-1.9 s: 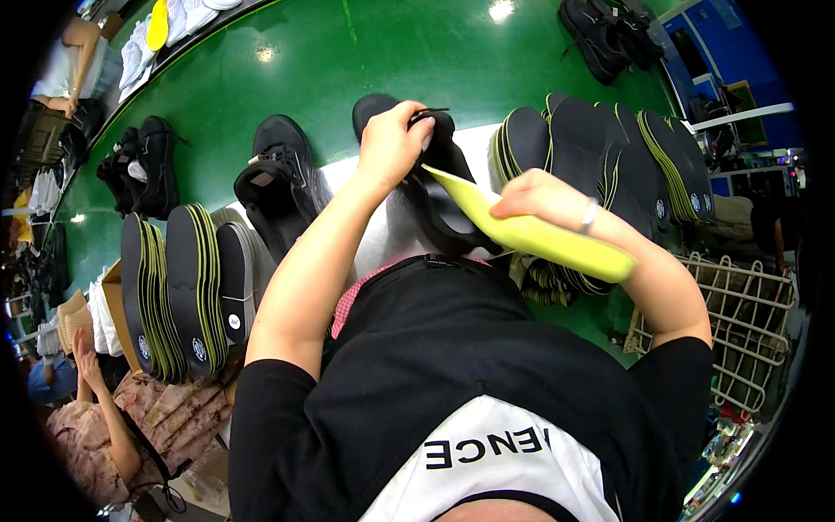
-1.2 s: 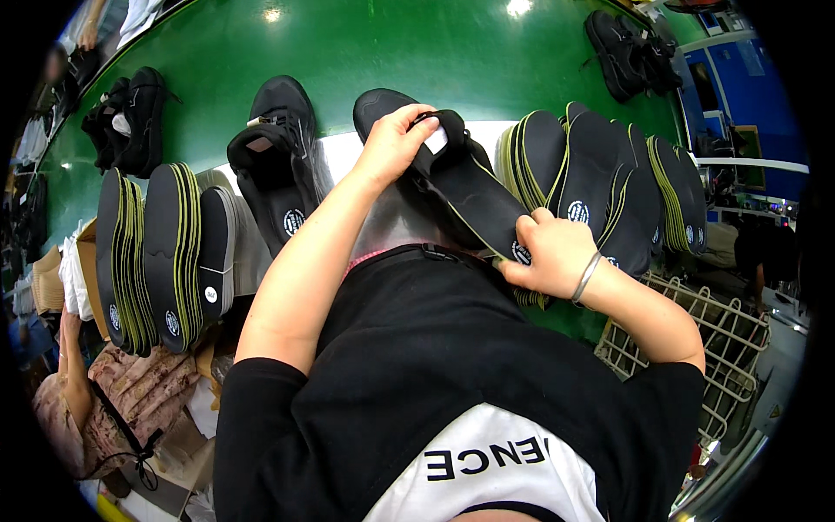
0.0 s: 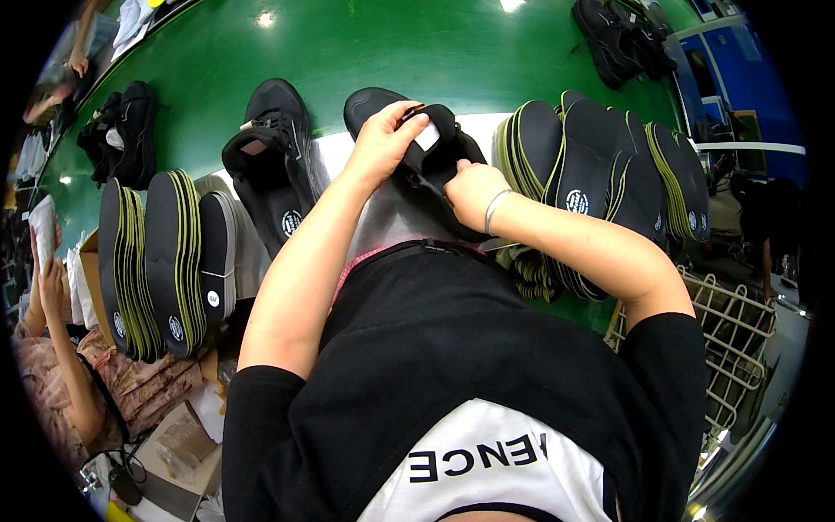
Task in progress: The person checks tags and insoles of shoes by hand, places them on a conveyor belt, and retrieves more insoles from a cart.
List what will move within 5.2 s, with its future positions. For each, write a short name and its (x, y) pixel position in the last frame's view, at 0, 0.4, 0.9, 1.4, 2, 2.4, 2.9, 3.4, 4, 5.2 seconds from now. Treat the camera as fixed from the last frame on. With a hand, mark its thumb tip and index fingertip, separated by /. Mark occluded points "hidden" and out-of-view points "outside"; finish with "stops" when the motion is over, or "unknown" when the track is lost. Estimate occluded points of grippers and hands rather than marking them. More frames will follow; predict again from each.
black sneaker: (271, 163) (271, 163) (271, 163) (271, 163) (271, 163) (271, 163) (271, 163) (271, 163) (271, 163) (210, 73)
black sneaker: (415, 156) (413, 156) (417, 162) (416, 157) (409, 156) (420, 154) (421, 161) (421, 157) (425, 164) (261, 69)
black and yellow insole: (446, 170) (445, 169) (453, 184) (446, 168) hidden hidden hidden (445, 182) (449, 194) hidden
right hand: (462, 201)/(462, 195) (466, 204)/(464, 193) (486, 238)/(480, 220) (446, 195)/(446, 185) (397, 158)/(393, 150) (413, 173)/(404, 164) (478, 245)/(463, 210) (463, 241)/(462, 220) (469, 178)/(473, 156) (528, 73)/(526, 60)

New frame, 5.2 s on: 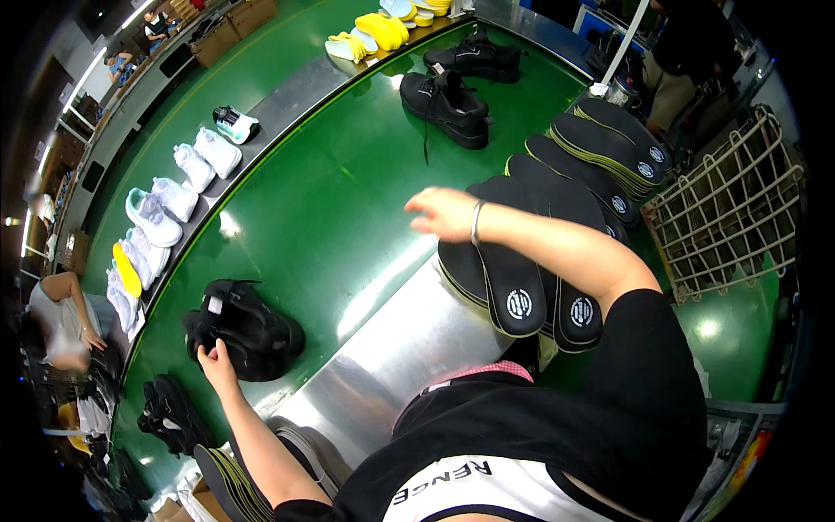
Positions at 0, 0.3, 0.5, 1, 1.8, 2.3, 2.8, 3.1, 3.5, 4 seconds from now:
black sneaker: (222, 347) (221, 373) stops
black sneaker: (254, 324) (238, 336) stops
black sneaker: (445, 108) (442, 108) (442, 112) (390, 202) (377, 341) (383, 338) (380, 339) stops
left hand: (222, 341)/(209, 343) (311, 342)/(297, 331) (391, 360)/(381, 349) (371, 340)/(364, 332) (381, 343)/(353, 324) (354, 321)/(343, 307) (352, 323)/(341, 308) (353, 339)/(341, 328) (353, 356)/(338, 345) (358, 355)/(343, 343)
right hand: (417, 226)/(412, 209) (476, 145)/(474, 121) (488, 140)/(479, 113) (398, 221)/(403, 221) (389, 342)/(372, 309) (360, 306)/(370, 312) (359, 306)/(368, 313) (393, 347)/(396, 310) (365, 267)/(374, 264) (484, 256)/(503, 222)

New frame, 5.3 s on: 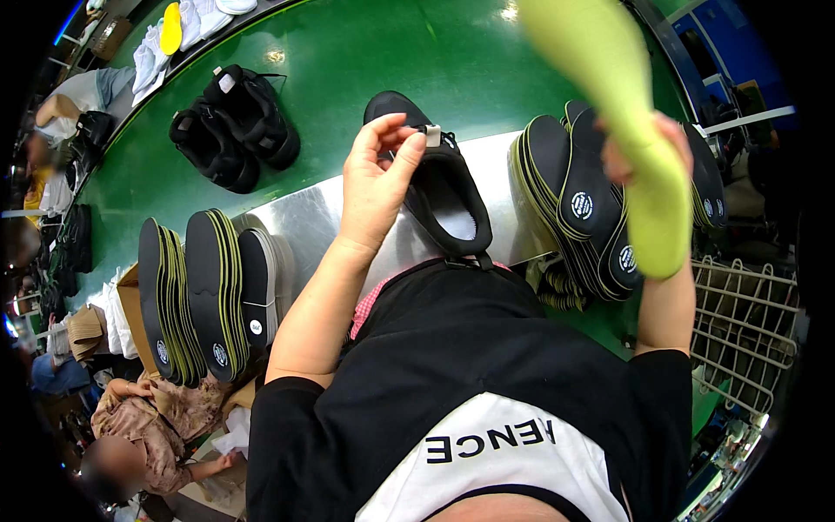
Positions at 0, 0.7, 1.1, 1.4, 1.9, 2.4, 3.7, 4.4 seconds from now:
black sneaker: (431, 176) (443, 173) (436, 170) (431, 168) (415, 157) (422, 164) (427, 166) (431, 165)
black and yellow insole: (626, 124) (534, 150) (546, 177) (521, 220) (452, 184) (464, 178) (446, 161) (460, 184)
left hand: (428, 143)/(410, 121) (458, 155)/(440, 108) (366, 105)/(341, 87) (455, 159)/(441, 131) (423, 124)/(409, 125) (428, 127)/(413, 126) (435, 132)/(421, 129) (434, 133)/(421, 131)
right hand: (631, 122)/(606, 130) (558, 201)/(579, 192) (579, 219)/(594, 213) (543, 250)/(554, 242) (461, 220)/(469, 189) (493, 208)/(499, 203) (469, 203)/(468, 198) (485, 227)/(483, 213)

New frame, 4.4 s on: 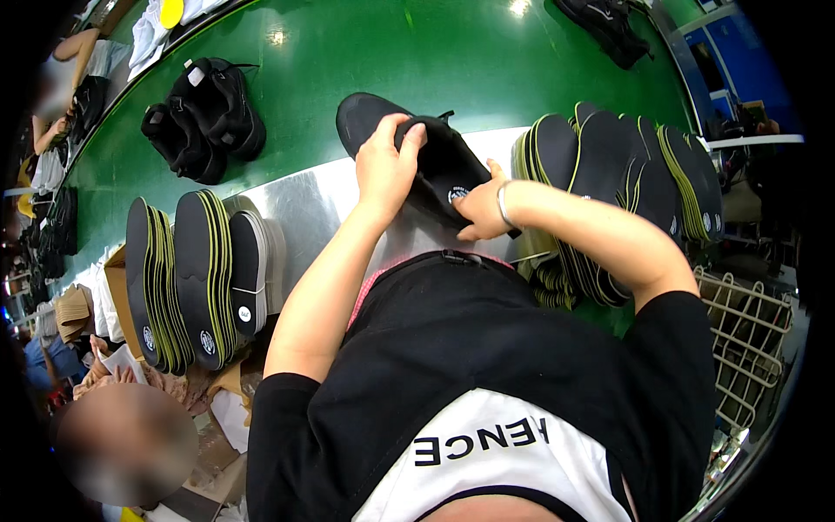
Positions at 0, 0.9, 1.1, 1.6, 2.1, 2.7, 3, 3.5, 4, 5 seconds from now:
black sneaker: (417, 159) (415, 151) (420, 154) (424, 158) (417, 153) (320, 183) (322, 173) (313, 189) (316, 181) (307, 172)
black sneaker: (603, 29) (603, 29) (603, 29) (603, 29) (603, 29) (603, 29) (595, 13) (590, 17) (581, 20) (431, 149)
black and yellow insole: (447, 180) hidden hidden (444, 184) (442, 171) (334, 208) (331, 210) (326, 213) (320, 216) (301, 223)
left hand: (422, 127)/(409, 122) (438, 159)/(433, 137) (438, 156)/(433, 136) (424, 125)/(417, 118) (382, 127)/(381, 118) (279, 170)/(267, 154) (306, 183)/(275, 171) (294, 212)/(264, 206) (309, 201)/(290, 178) (455, 190)/(420, 128)
right hand: (471, 226)/(470, 211) (415, 180)/(403, 168) (413, 182)/(402, 169) (461, 243)/(457, 213) (431, 237)/(434, 223) (597, 74)/(603, 65) (614, 68)/(624, 48) (620, 52)/(621, 47) (612, 58)/(613, 54) (446, 242)/(452, 227)

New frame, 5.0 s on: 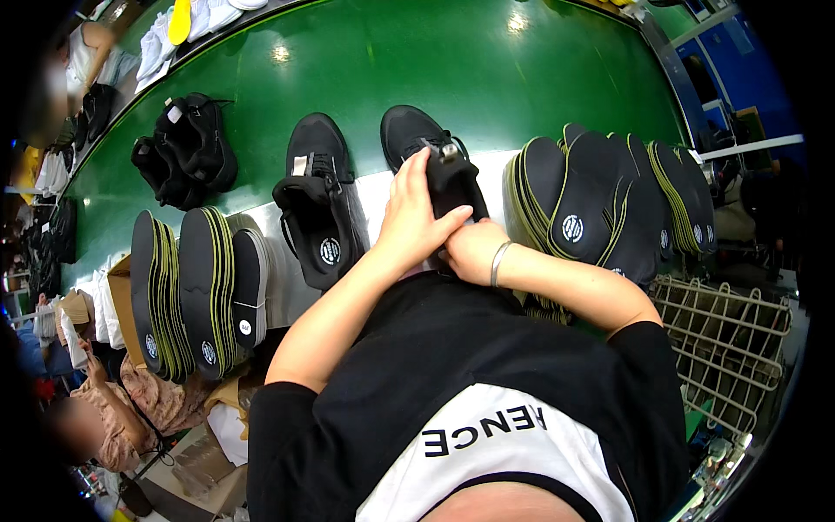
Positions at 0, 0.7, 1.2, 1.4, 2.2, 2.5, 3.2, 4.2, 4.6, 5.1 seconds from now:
black sneaker: (434, 170) (441, 187) (441, 190) (440, 191) (435, 191) (437, 190) (417, 167) (427, 184) (425, 174) (434, 178)
black and yellow insole: (635, 228) (635, 228) (635, 228) (635, 228) (635, 228) (625, 251) (485, 193) (557, 284) (478, 245) (480, 239)
left hand: (456, 208)/(425, 150) (451, 199)/(445, 146) (429, 151)/(416, 132) unknown
right hand: (448, 257)/(453, 243) (462, 192)/(464, 149) (454, 142)/(440, 150) (454, 143)/(440, 150) (613, 204)/(637, 192) (613, 229)/(642, 222) (497, 223)/(489, 207) (549, 276)/(550, 288) (455, 243)/(462, 239) (449, 230)/(451, 219)

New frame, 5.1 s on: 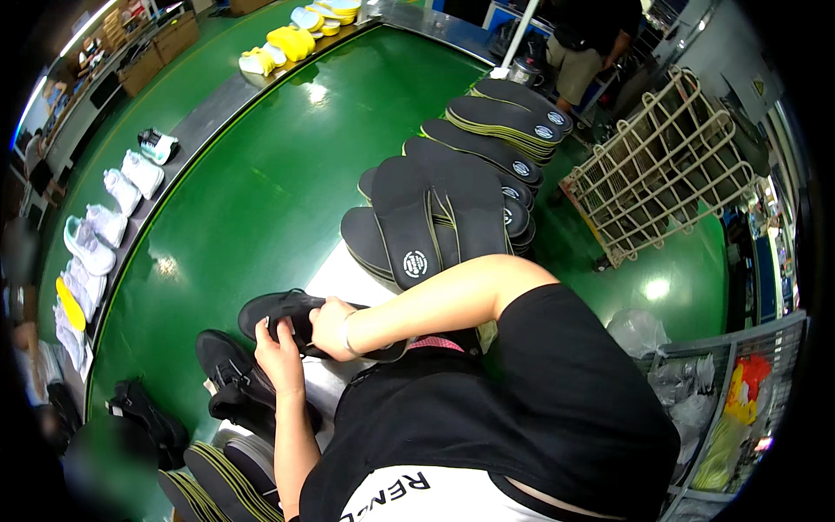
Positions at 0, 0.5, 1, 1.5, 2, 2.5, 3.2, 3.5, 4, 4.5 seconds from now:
black and yellow insole: (359, 337) (339, 334) (316, 326) (322, 323) (326, 326) (329, 325) (324, 346) (327, 332) stops
right hand: (338, 346)/(335, 336) (379, 338)/(383, 320) (348, 335)/(346, 328) (358, 332)/(355, 326) (364, 336)/(359, 325) (372, 335)/(372, 329) (336, 327)/(337, 317) (354, 323)/(346, 310) (350, 325)/(345, 313) (347, 335)/(347, 324)

